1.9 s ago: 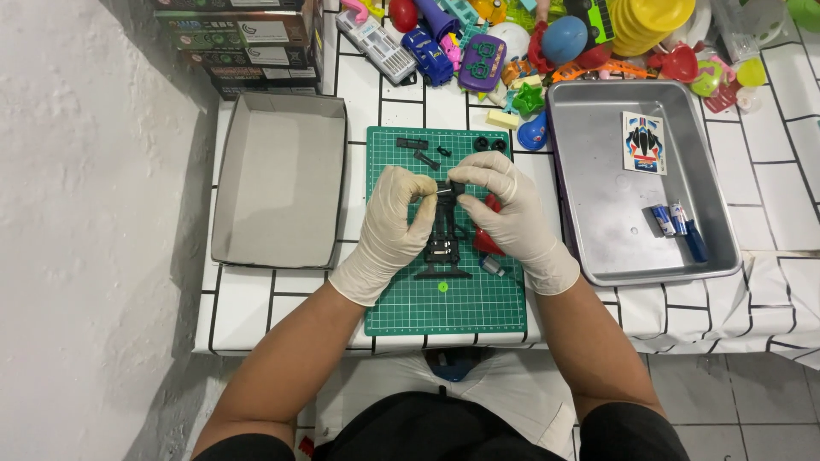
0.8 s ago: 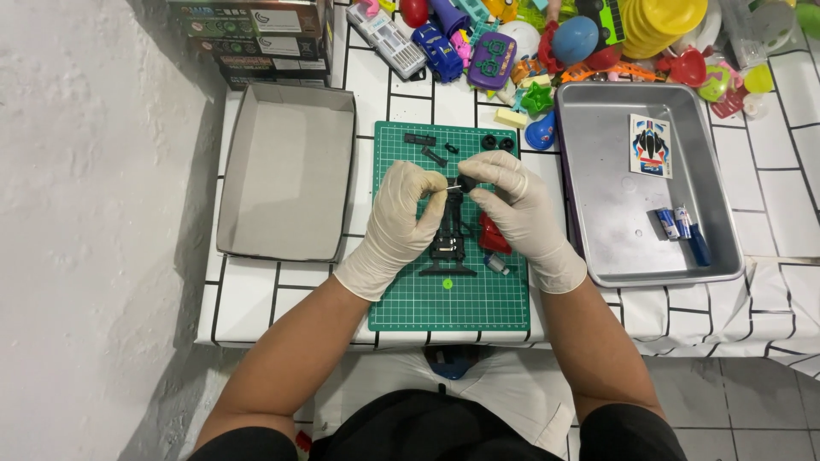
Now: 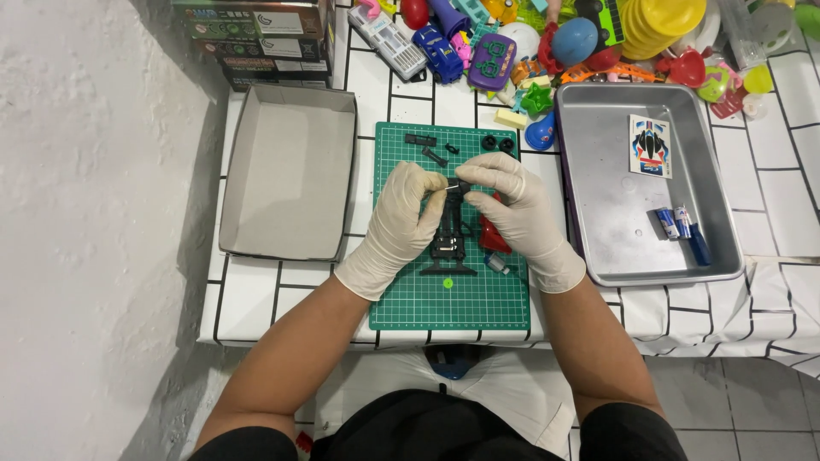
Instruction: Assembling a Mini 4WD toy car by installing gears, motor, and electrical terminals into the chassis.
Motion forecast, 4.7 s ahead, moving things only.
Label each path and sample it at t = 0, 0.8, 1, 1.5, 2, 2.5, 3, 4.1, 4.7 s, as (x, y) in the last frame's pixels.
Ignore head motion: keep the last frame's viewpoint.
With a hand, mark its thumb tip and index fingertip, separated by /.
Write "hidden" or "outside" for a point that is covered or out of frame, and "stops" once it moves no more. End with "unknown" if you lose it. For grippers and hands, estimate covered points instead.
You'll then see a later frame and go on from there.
small black wheel: (464, 186) (464, 188) (464, 183) (516, 153) (519, 145) (507, 161) (500, 156) (516, 163) (518, 142)
thin metal axle: (452, 187) (453, 189) (455, 187) (486, 150) hidden hidden hidden hidden hidden
left hand: (441, 184)/(446, 192) (445, 186)/(447, 198) (448, 186)/(451, 193) (435, 199)/(428, 140) (421, 222)/(416, 129) (422, 211)/(414, 133) (427, 204)/(423, 142) (379, 247)/(381, 248) (440, 194)/(444, 183)
right hand: (463, 194)/(459, 169) (461, 195)/(456, 169) (458, 198)/(460, 163) (509, 155)/(512, 138) (509, 146)/(528, 135) (490, 166)/(493, 144) (487, 165)/(488, 147) (505, 168)/(509, 161) (515, 151)/(524, 123)

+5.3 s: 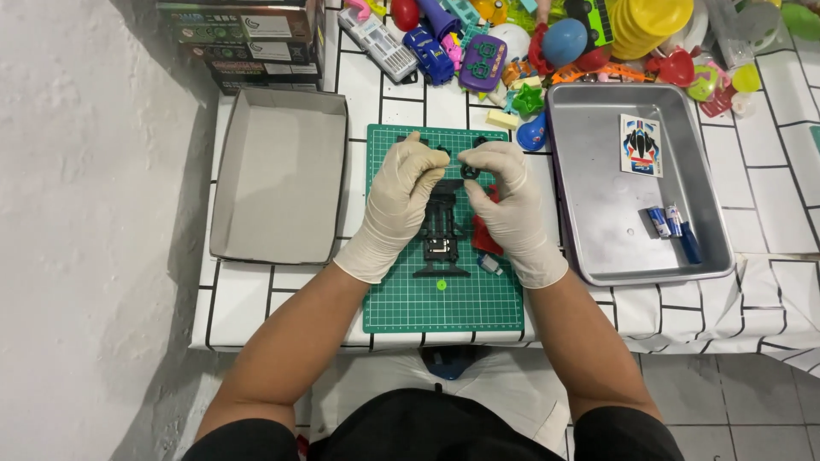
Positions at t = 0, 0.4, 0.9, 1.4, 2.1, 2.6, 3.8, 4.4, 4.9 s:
small black wheel: (470, 170) (463, 172) (462, 173) (471, 167) (464, 173) (465, 179) (511, 163) (510, 163) (503, 165)
left hand: (442, 166)/(450, 158) (437, 166)/(441, 163) (437, 164)/(440, 162) (443, 162)/(443, 156) (448, 170)/(448, 172) (453, 175)/(451, 163) (425, 185)/(410, 121) (420, 179)/(423, 132) (450, 210)/(452, 183)
right hand: (466, 179)/(469, 158) (462, 181)/(464, 158) (462, 181)/(466, 161) (468, 177)/(474, 157) (458, 182)/(462, 166) (450, 183)/(453, 165) (491, 163)/(495, 156) (492, 164)/(499, 147) (487, 172)/(492, 157)

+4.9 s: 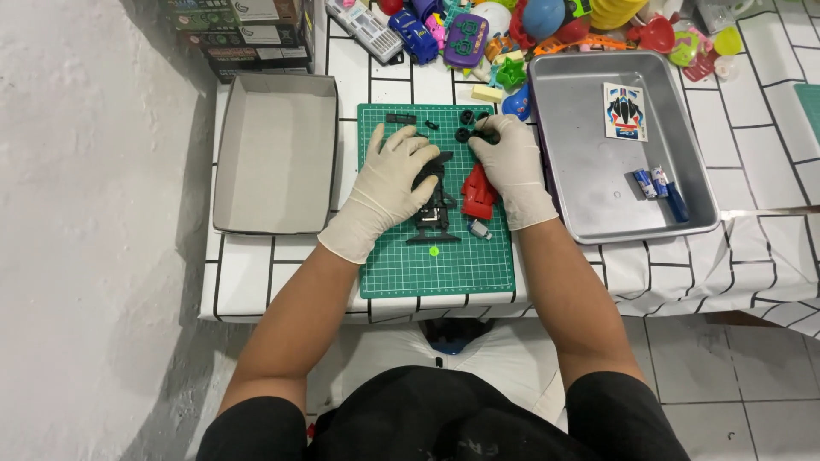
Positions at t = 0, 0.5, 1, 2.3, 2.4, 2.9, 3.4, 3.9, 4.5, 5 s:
black toy car chassis: (434, 199) (435, 199) (433, 202) (413, 237) (416, 239) (417, 229) (414, 225) (405, 222) stops
small black wheel: (488, 134) (488, 136) (487, 137) (488, 137) (489, 138) (488, 139) (491, 134) (498, 128) (505, 147) (464, 275)
small lime green gear: (433, 251) (433, 251) (433, 251) (433, 251) (433, 251) (433, 251) (433, 251) (442, 255) (436, 221) (432, 195)
left hand: (437, 178)/(438, 151) (427, 190)/(433, 152) (423, 185)/(423, 151) (395, 227)/(366, 182) (414, 237)/(401, 186) (422, 246)/(416, 208) (419, 241)/(406, 204) (441, 257)/(436, 249) (442, 248)/(436, 250) (428, 197)/(425, 192)
right hand: (473, 142)/(477, 128) (473, 143)/(477, 129) (471, 144)/(476, 128) (473, 141)/(477, 129) (473, 142)/(478, 127) (473, 144)/(477, 128) (483, 139)/(483, 125) (494, 135)/(491, 118) (500, 155)/(509, 139) (446, 282)/(455, 268)

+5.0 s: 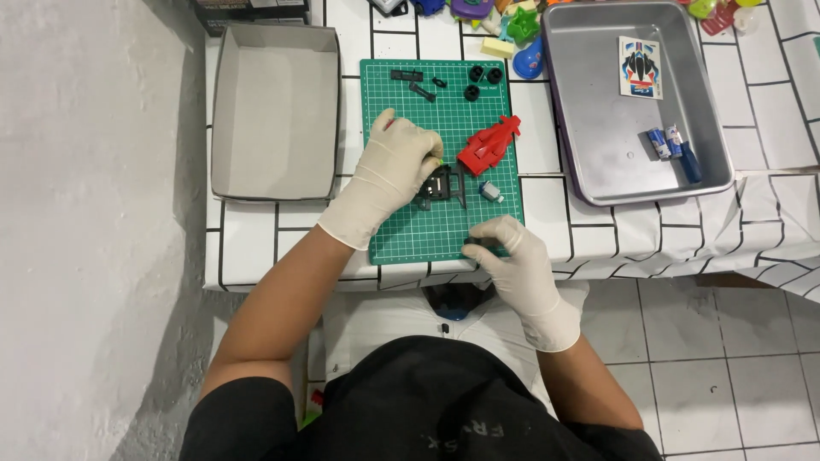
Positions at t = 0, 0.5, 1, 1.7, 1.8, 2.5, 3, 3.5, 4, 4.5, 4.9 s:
black toy car chassis: (425, 186) (428, 185) (433, 184) (434, 188) (435, 188) (435, 191) (436, 192) (424, 208) (433, 195) (436, 115) (446, 100)
small black wheel: (479, 242) (462, 244) (460, 240) (453, 231) (453, 230) (451, 217) (451, 215) (461, 211) (482, 175) (482, 84) (480, 90)
thin metal axle: (465, 225) (451, 223) (451, 217) (447, 208) (447, 207) (448, 194) (447, 191) (447, 191) (456, 162) (453, 84) (457, 90)
small lime green gear: (439, 161) (444, 167) hidden hidden hidden hidden (445, 170) (434, 173) (434, 151) (430, 79) (437, 81)
left hand: (437, 162)/(434, 157) (444, 168)/(440, 166) (443, 168)/(440, 167) (442, 166)/(439, 167) (442, 167)/(440, 168) (441, 168)/(439, 169) (439, 171)/(441, 170) (425, 177)/(433, 171) (431, 156)/(436, 132) (431, 83)/(426, 63) (441, 89)/(433, 70)
right hand: (460, 249)/(469, 234) (455, 247)/(457, 236) (454, 242)/(454, 231) (452, 232)/(453, 221) (453, 231)/(453, 220) (453, 217)/(454, 210) (455, 216)/(458, 208) (465, 217)/(463, 200) (471, 181)/(478, 158) (479, 91)/(479, 65) (476, 100)/(484, 75)

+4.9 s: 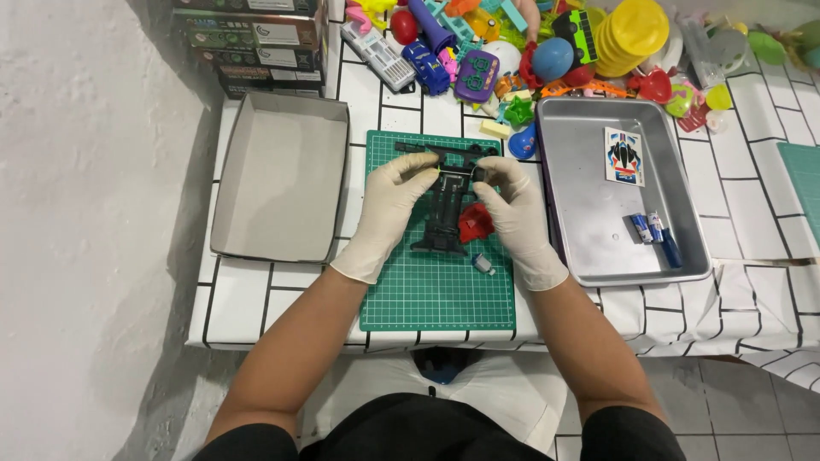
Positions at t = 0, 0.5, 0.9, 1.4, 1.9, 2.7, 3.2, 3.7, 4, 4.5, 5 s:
black toy car chassis: (447, 202) (451, 202) (450, 192) (427, 161) (461, 161) (466, 228) (436, 170) stops
small black wheel: (478, 174) (483, 175) (475, 165) (428, 119) (443, 127) (426, 235) (411, 198) stops
thin metal axle: (456, 173) (460, 174) (452, 166) (408, 135) (435, 151) (447, 252) (435, 203) stops
small lime green gear: (438, 169) (443, 171) (436, 166) (396, 145) (431, 166) (458, 262) (449, 204) stops
small silver and blue motor: (483, 264) (483, 264) (483, 264) (483, 264) (483, 264) (483, 264) (483, 264) (483, 264) (483, 264) (479, 267) (496, 239)
left hand: (441, 172)/(435, 154) (447, 180)/(441, 155) (439, 174)/(431, 150) (408, 156)/(386, 141) (369, 147)/(419, 137) (471, 220)/(480, 221) (425, 164)/(436, 156) (423, 160)/(446, 165) (421, 160)/(447, 165) stops
right hand: (474, 183)/(482, 161) (478, 180)/(485, 163) (484, 182)/(487, 154) (457, 204)/(471, 156) (500, 176)/(518, 141) (498, 180)/(487, 158) (520, 172)/(521, 158) (518, 175)/(517, 161) (510, 218)/(500, 212) (478, 272)/(481, 264) (486, 253)/(494, 235)

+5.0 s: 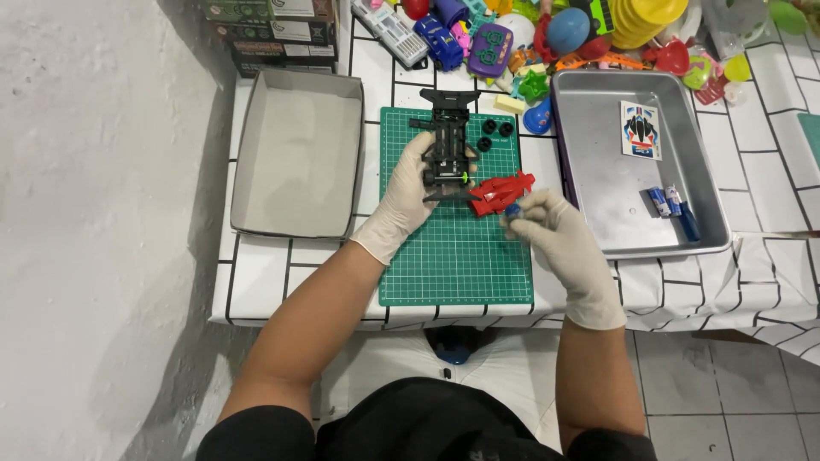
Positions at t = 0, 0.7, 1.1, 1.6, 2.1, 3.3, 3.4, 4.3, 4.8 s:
black toy car chassis: (450, 145) (459, 147) (461, 146) (457, 142) (460, 141) (458, 138) (456, 137) (473, 163) (475, 176)
small lime green gear: (465, 177) (474, 178) (475, 178) hidden hidden hidden hidden (477, 204) (477, 217)
small silver and blue motor: (514, 214) (503, 127) (489, 145) (462, 167) (462, 170) (451, 171) (451, 167) (469, 194) (470, 205)
left hand: (435, 133)/(459, 136) (440, 136)/(462, 133) (450, 135)/(470, 137) (448, 131)/(465, 137) (459, 125)/(466, 137) (456, 124)/(472, 126) (456, 123)/(469, 129) (465, 204)/(486, 146) (468, 211)/(486, 151)
right hand: (506, 226)/(513, 208) (508, 140)/(498, 119) (486, 158)/(490, 132) (459, 176)/(460, 156) (467, 174)/(460, 159) (464, 173)/(456, 167) (460, 170)/(454, 162) (488, 151)/(496, 101) (483, 162)/(483, 122)

